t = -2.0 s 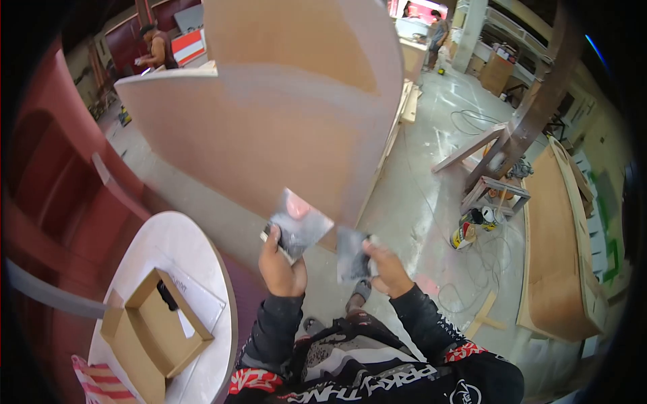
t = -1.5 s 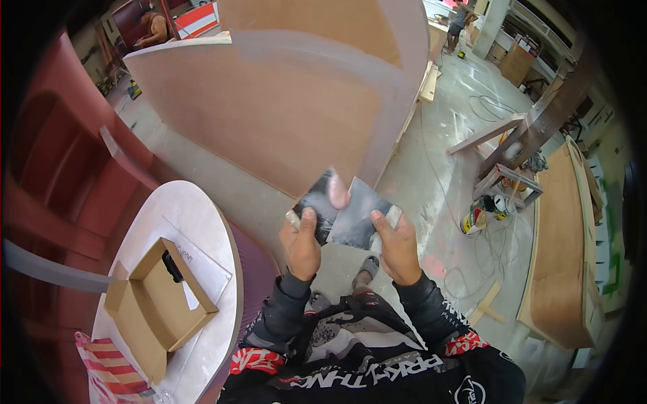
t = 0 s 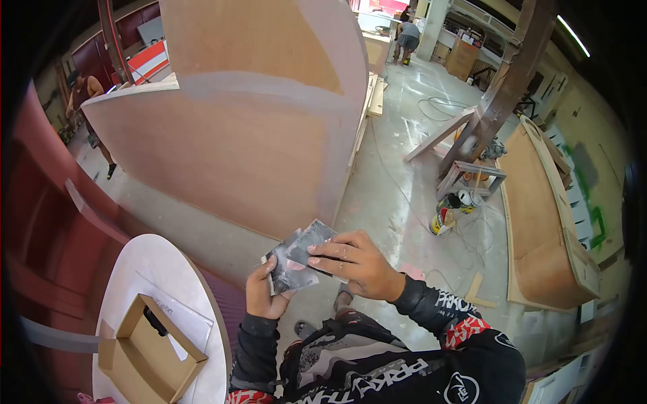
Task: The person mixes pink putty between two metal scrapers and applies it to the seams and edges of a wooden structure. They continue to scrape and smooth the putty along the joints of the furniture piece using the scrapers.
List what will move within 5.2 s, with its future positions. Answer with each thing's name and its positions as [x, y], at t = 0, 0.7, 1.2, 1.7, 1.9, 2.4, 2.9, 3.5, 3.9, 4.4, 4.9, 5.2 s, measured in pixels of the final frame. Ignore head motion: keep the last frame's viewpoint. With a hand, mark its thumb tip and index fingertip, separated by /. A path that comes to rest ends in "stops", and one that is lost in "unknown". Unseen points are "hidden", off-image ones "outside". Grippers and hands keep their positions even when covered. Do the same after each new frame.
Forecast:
metal scraper with pink putty: [286, 273] [305, 246] [294, 272] [284, 259] [302, 264] [278, 251] [308, 260] [314, 235] [322, 247] [279, 257] [283, 266] [282, 264]
metal scraper: [316, 245] [333, 273] [317, 261] [341, 248] [342, 255] [345, 256] [379, 241] [366, 239] [343, 238] [318, 265] [314, 261] [314, 258]
left hand: [272, 257]/[284, 250] [305, 282]/[305, 260] [279, 262]/[294, 255] [263, 254]/[273, 246] [289, 256]/[299, 252] [266, 263]/[272, 253] [310, 275]/[312, 256] [296, 229]/[306, 224] [315, 235]/[321, 240] [272, 256]/[277, 252] [280, 264]/[285, 258] [278, 263]/[284, 258]
right hand: [338, 274]/[312, 264] [341, 250]/[329, 251] [350, 280]/[336, 261] [366, 274]/[339, 262] [368, 276]/[335, 273] [358, 268]/[346, 253] [391, 247]/[374, 240] [384, 254]/[363, 245] [360, 248]/[346, 246] [322, 272]/[318, 263] [313, 263]/[315, 260] [312, 260]/[315, 257]

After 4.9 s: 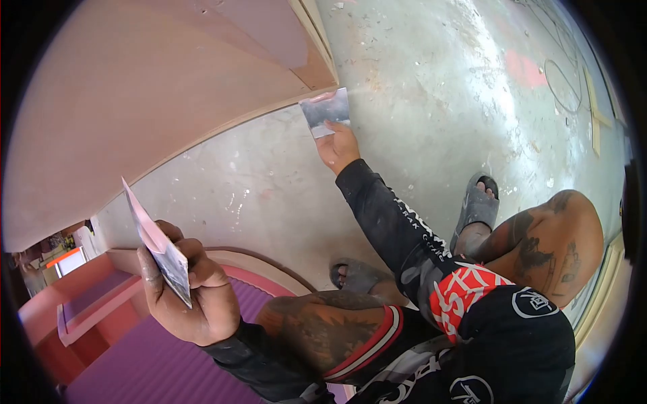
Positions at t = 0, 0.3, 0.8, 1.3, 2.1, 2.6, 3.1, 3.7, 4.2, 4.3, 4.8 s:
metal scraper with pink putty: [162, 247] [155, 244] [158, 232] [163, 233] [193, 215] [163, 242] [159, 246] [166, 237] [171, 245] [169, 251] [160, 251]
metal scraper: [326, 111] [321, 104] [316, 92] [297, 65] [230, 198] [309, 99] [269, 57] [183, 216] [328, 107] [325, 93] [293, 25]
left hand: [141, 256]/[142, 212] [138, 253]/[141, 216] [136, 247]/[144, 213] [136, 247]/[147, 216] [158, 213]/[179, 193] [124, 250]/[134, 222] [127, 250]/[138, 229] [140, 233]/[152, 204] [130, 248]/[143, 221] [129, 257]/[141, 229] [125, 254]/[135, 230]
right hand: [325, 119]/[328, 106] [319, 111]/[324, 99] [303, 93]/[322, 82] [279, 54]/[304, 52] [262, 222]/[225, 211] [295, 111]/[300, 101] [242, 52]/[269, 40] [228, 239]/[177, 218] [315, 117]/[315, 114] [313, 93]/[318, 86] [258, 19]/[297, 21]

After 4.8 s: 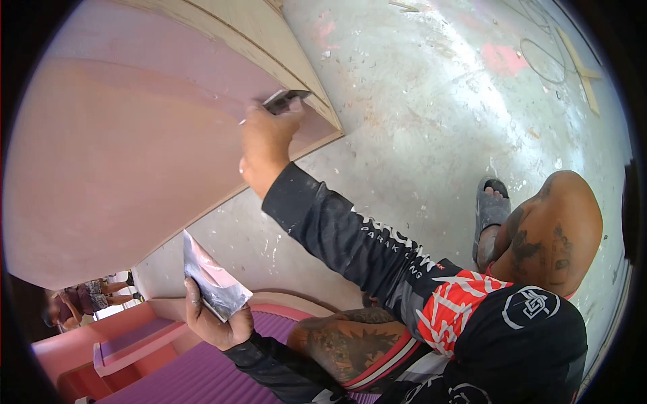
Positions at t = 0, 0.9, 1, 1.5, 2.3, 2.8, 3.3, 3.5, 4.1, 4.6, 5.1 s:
metal scraper with pink putty: [212, 278] [223, 263] [229, 260] [237, 242] [219, 263] [205, 269] [181, 260] [229, 236] [252, 247] [251, 257] [211, 270]
metal scraper: [282, 102] [280, 222] [335, 171] [266, 191] [299, 122] [189, 114] [290, 199] [318, 226] [274, 230] [281, 211] [342, 159]
left hand: [185, 280]/[193, 264] [196, 265]/[204, 245] [198, 261]/[207, 242] [204, 249]/[214, 230] [189, 268]/[197, 247] [182, 277]/[184, 254] [188, 295]/[173, 263] [256, 271]/[240, 252] [224, 252]/[244, 234] [229, 253]/[239, 245] [188, 279]/[192, 267]
right hand: [255, 105]/[284, 96] [316, 222]/[283, 212] [342, 181]/[326, 160] [295, 215]/[256, 195] [284, 121]/[302, 108] [190, 152]/[188, 121] [301, 196]/[280, 193] [299, 176]/[278, 185] [311, 240]/[274, 254] [313, 210]/[281, 234] [341, 164]/[341, 156]

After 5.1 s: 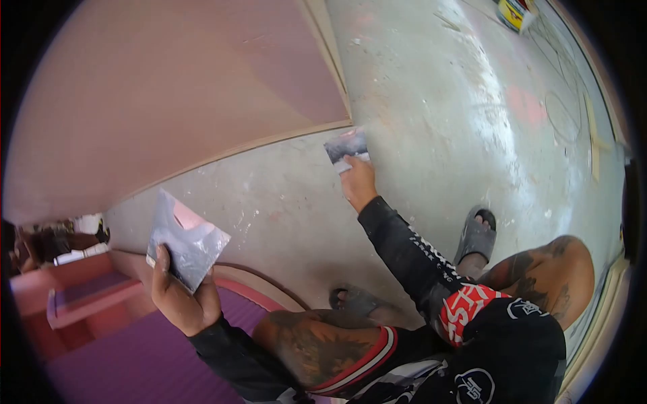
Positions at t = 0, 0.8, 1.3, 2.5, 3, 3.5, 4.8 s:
metal scraper with pink putty: [186, 240] [189, 242] [191, 243] [220, 230] [206, 249] [207, 248] [212, 240]
metal scraper: [347, 149] [336, 130] [337, 117] [344, 116] [333, 161] [334, 124] [363, 102]
left hand: [158, 247]/[164, 233] [161, 248]/[169, 233] [164, 249]/[169, 233] [187, 232]/[199, 211] [174, 252]/[184, 227] [172, 253]/[184, 231] [177, 245]/[187, 220]
right hand: [345, 155]/[346, 146] [329, 127]/[342, 118] [323, 109]/[341, 104] [346, 141]/[345, 112] [326, 172]/[327, 161] [324, 119]/[338, 109] [367, 132]/[361, 91]

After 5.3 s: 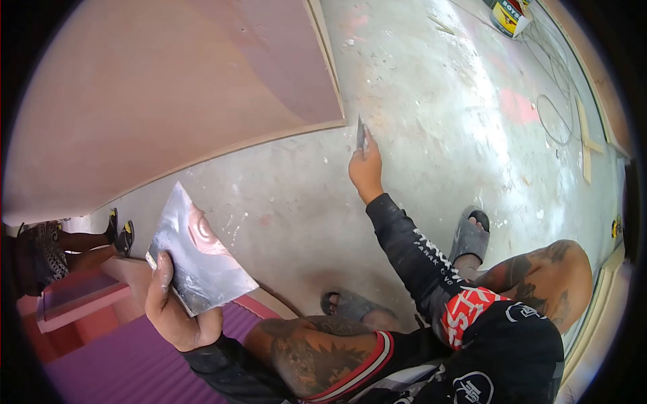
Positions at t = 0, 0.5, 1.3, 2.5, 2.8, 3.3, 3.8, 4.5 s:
metal scraper with pink putty: [198, 252] [193, 258] [198, 248] [191, 252] [183, 262] [165, 249] [172, 190] [313, 217]
metal scraper: [361, 136] [328, 128] [233, 216] [332, 141] [322, 114] [228, 92] [325, 171] [333, 194]
left hand: [160, 258]/[168, 229] [155, 263]/[168, 235] [160, 249]/[169, 221] [152, 262]/[165, 232] [149, 270]/[159, 240] [135, 256]/[144, 230] [157, 245]/[151, 192] [292, 217]/[305, 207]
right hand: [356, 150]/[362, 128] [320, 127]/[324, 122] [279, 238]/[235, 222] [327, 145]/[333, 136] [306, 114]/[329, 106] [232, 145]/[260, 62] [344, 178]/[323, 161] [360, 221]/[347, 210]

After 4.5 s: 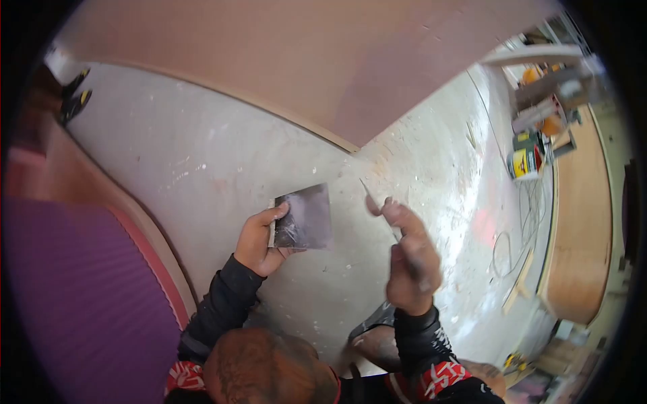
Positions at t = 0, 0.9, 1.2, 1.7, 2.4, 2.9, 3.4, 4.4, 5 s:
metal scraper with pink putty: [302, 217] [212, 186] [236, 216] [233, 220] [227, 214] [232, 214] [236, 227] [235, 236] [229, 207]
metal scraper: [382, 212] [340, 194] [328, 163] [330, 145] [304, 177] [338, 164] [353, 139] [454, 58] [295, 217]
left hand: [282, 203]/[299, 202] [198, 185]/[211, 173] [214, 209]/[225, 200] [215, 211]/[224, 204] [206, 206]/[218, 197] [207, 201]/[225, 190] [218, 217]/[234, 203] [222, 228]/[230, 215] [200, 191]/[224, 178]
right hand: [386, 252]/[397, 237] [353, 215]/[341, 190] [325, 167]/[329, 160] [326, 144]/[328, 145] [301, 192]/[317, 167] [336, 168]/[342, 160] [352, 127]/[364, 130] [449, 26]/[447, 43] [321, 241]/[294, 218]

